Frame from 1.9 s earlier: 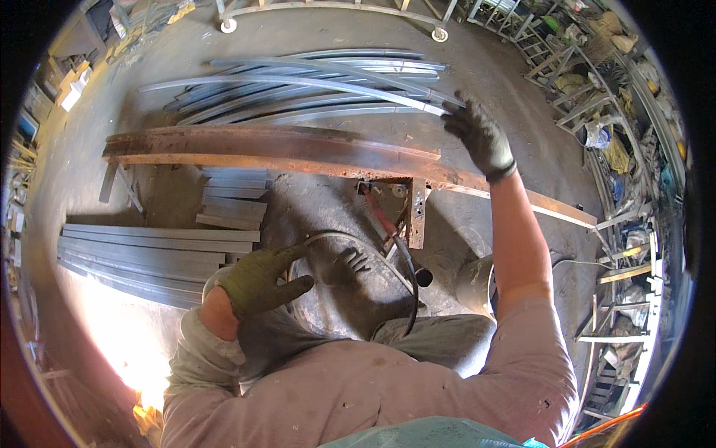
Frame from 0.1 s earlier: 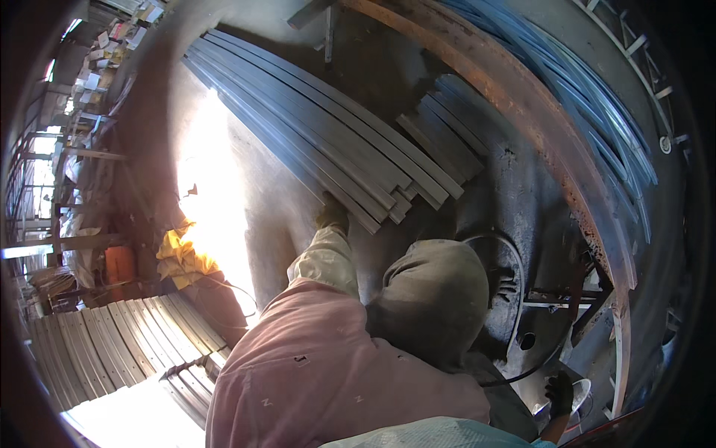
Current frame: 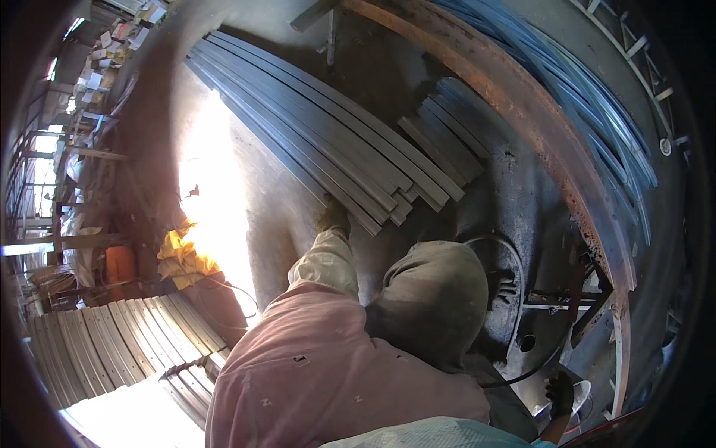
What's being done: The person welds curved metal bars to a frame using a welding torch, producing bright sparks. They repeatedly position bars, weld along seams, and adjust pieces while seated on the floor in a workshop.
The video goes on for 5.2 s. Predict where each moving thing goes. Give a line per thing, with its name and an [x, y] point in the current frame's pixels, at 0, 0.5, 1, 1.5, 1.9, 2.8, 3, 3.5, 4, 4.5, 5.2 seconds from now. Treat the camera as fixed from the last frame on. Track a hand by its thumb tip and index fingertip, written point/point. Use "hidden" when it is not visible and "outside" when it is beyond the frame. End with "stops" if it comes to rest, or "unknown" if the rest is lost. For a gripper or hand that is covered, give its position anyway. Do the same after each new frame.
long square steel tube: [275, 150] [228, 149] outside outside outside [560, 272] [576, 245] [611, 210] [569, 120] [568, 110] [553, 93]
left hand: [342, 211]/[325, 198] [314, 195]/[299, 177] [403, 309]/[382, 287] [270, 183]/[244, 169] [279, 161]/[338, 143] [527, 129]/[528, 127] [535, 129]/[529, 125] [506, 102]/[504, 111] [463, 52]/[469, 55] [519, 79]/[506, 97] [467, 158]/[458, 150]
right hand: [561, 376]/[559, 369] [589, 361]/[593, 346] [492, 325]/[449, 289] [522, 372]/[508, 329] [542, 443]/[566, 423] [560, 447]/[587, 431] [567, 420]/[590, 405] [570, 266]/[577, 245] [547, 191]/[558, 164] [599, 389]/[605, 382] [585, 389]/[591, 377]

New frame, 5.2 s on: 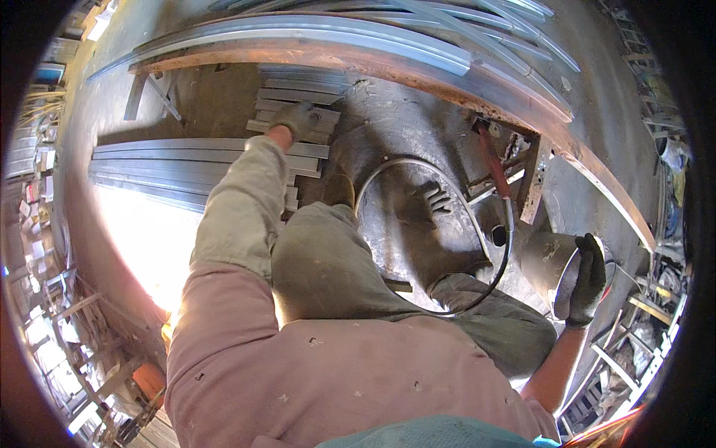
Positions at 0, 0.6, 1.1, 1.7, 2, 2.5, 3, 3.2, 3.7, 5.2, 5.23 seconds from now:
short square steel tube: hidden [319, 132] [324, 102] [452, 182] [462, 175] [499, 178] [477, 211] [472, 236] [537, 150] [515, 103] [515, 104]
left hand: [321, 114]/[313, 111] [337, 128]/[333, 127] [291, 103]/[283, 99] [337, 105]/[346, 96] [386, 95]/[375, 68] [369, 149]/[362, 71] [510, 256]/[520, 216] [366, 85]/[404, 91] [304, 69]/[304, 58] [427, 114]/[431, 70] [436, 128]/[444, 84]
right hand: [586, 253]/[586, 237] [576, 231]/[575, 214] [545, 246]/[548, 223] [522, 233]/[498, 211] [476, 241]/[504, 196] [513, 237]/[538, 199] [464, 285]/[462, 242] [479, 285]/[477, 253] [548, 197]/[560, 177] [508, 117]/[528, 82] [507, 116]/[527, 82]

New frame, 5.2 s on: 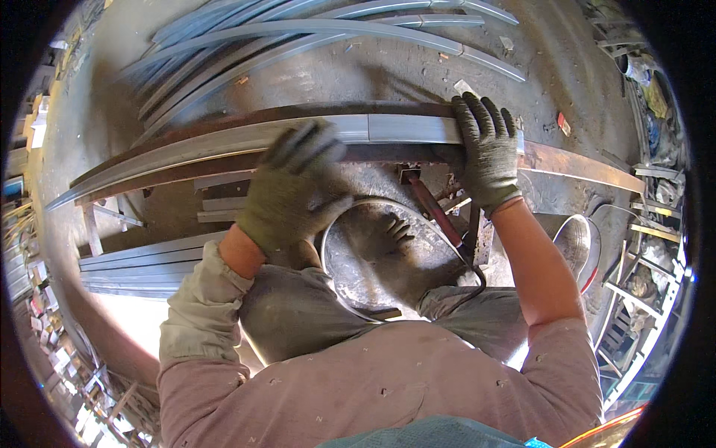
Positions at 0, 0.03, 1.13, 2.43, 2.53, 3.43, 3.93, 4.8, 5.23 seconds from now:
long square steel tube: [199, 148] [199, 148] [178, 154] [186, 155] [189, 153] [203, 149] [176, 158] [154, 157] [188, 153]
red-handled welding torch: [431, 204] [431, 204] [425, 197] [454, 174] [448, 177] [488, 127] [497, 125] [222, 170] [497, 187]
left hand: [343, 198]/[332, 145] [356, 210]/[350, 156] [373, 199]/[358, 154] [379, 198]/[367, 162] [379, 199]/[368, 162] [380, 209]/[367, 171] [383, 183]/[382, 162] [404, 183]/[404, 157] [388, 206]/[381, 160]
right hand: [442, 144]/[456, 95] [441, 143]/[455, 94] [422, 219]/[427, 175] [462, 197]/[454, 177] [460, 198]/[452, 179] [495, 152]/[486, 155] [501, 166]/[494, 142] [237, 178]/[258, 158] [508, 204]/[500, 196]

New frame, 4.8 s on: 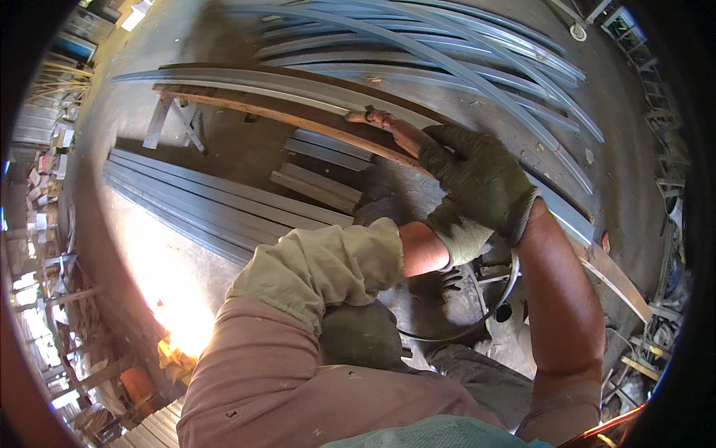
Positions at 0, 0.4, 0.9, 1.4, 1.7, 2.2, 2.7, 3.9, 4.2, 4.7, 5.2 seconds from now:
long square steel tube: [296, 87] [353, 104] [373, 110] [378, 110] [377, 111] [376, 110] [380, 110] [373, 109] stops
red-handled welding torch: [412, 138] [583, 255] [574, 288] [581, 280] [575, 253] [561, 236] [561, 233] [560, 233] [560, 233] [564, 252] [553, 261]
left hand: [492, 235]/[498, 214] [479, 247]/[491, 207] [469, 247]/[480, 204] [469, 243]/[501, 195] [476, 232]/[511, 192] [475, 232]/[511, 191] [479, 231]/[512, 189] [484, 229]/[505, 193] [489, 232]/[509, 195] [474, 234]/[502, 193] [480, 217]/[466, 184]
right hand: [416, 152]/[423, 150] [589, 268]/[574, 267] [579, 298]/[568, 297] [586, 292]/[575, 291] [581, 269]/[576, 262] [569, 249]/[559, 244] [568, 251]/[554, 244] [564, 253]/[558, 240] [565, 254]/[556, 243] [569, 263]/[560, 258] [555, 277]/[551, 263]

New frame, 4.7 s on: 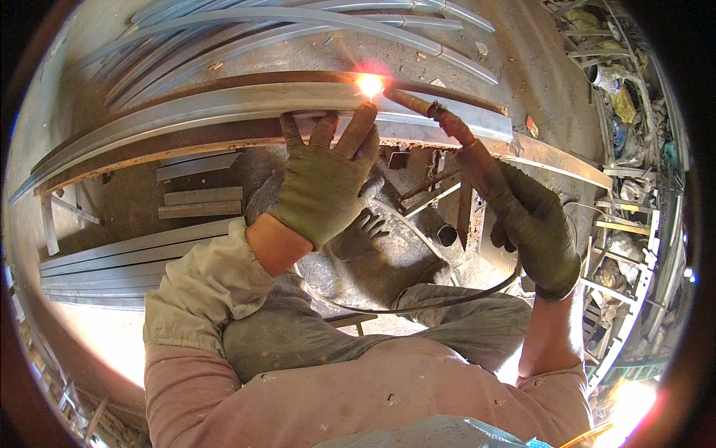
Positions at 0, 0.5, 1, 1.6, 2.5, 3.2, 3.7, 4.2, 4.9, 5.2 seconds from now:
red-handled welding torch: [478, 162] [467, 179] [464, 177] [464, 178] [444, 214] [405, 194] [405, 198] [405, 198] [406, 198] [442, 208]
left hand: [362, 181]/[372, 123] [350, 165]/[315, 136] [336, 155]/[290, 138] [328, 154]/[284, 144] [392, 257]/[396, 198] [393, 253]/[396, 199] [398, 258]/[400, 191] [399, 259]/[403, 190] [399, 261]/[397, 204] [377, 249]/[382, 192]
right hand: [488, 176]/[477, 169] [476, 198]/[467, 181] [473, 202]/[462, 177] [473, 199]/[461, 178] [450, 233]/[431, 247] [406, 219]/[407, 206] [408, 214]/[404, 210] [406, 218]/[406, 209] [405, 218]/[407, 207] [440, 231]/[436, 209]

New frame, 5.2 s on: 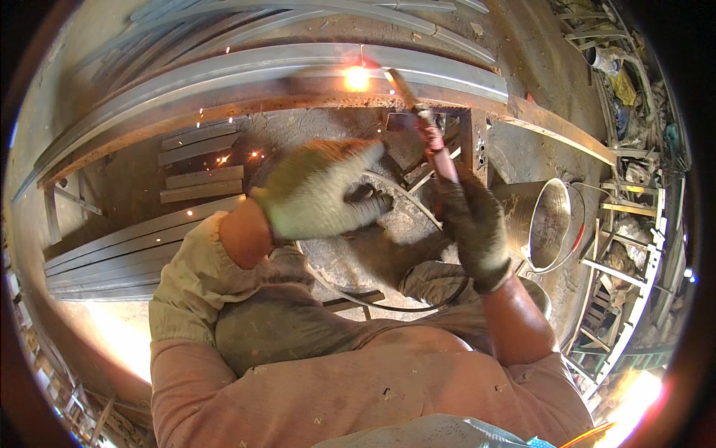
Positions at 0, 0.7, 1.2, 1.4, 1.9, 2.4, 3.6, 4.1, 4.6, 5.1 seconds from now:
long square steel tube: [176, 83] [162, 98] [197, 79] [202, 84] [207, 82] [205, 75] [256, 57] stops
short square steel tube: [437, 71] [420, 83] [460, 87] [462, 89] [465, 91] [465, 83] [499, 87] stops
red-handled welding torch: [443, 165] [565, 171] [569, 177] [571, 180] [565, 173] [533, 160] [475, 166] [475, 164] [475, 162] [480, 154]
left hand: [378, 206]/[380, 148] [222, 98]/[195, 71] [273, 59]/[241, 57] [274, 87]/[258, 45] [263, 91]/[255, 54] [262, 84]/[253, 42] [477, 219]/[458, 146] [479, 217]/[463, 140] [478, 218]/[466, 136] [488, 210]/[474, 132]
right hand: [443, 187]/[437, 168] [570, 195]/[546, 194] [572, 198]/[548, 189] [574, 202]/[550, 193] [568, 194]/[545, 191] [540, 183]/[517, 170] [484, 187]/[473, 166] [482, 186]/[474, 166] [480, 188]/[472, 168] [485, 177]/[475, 159]

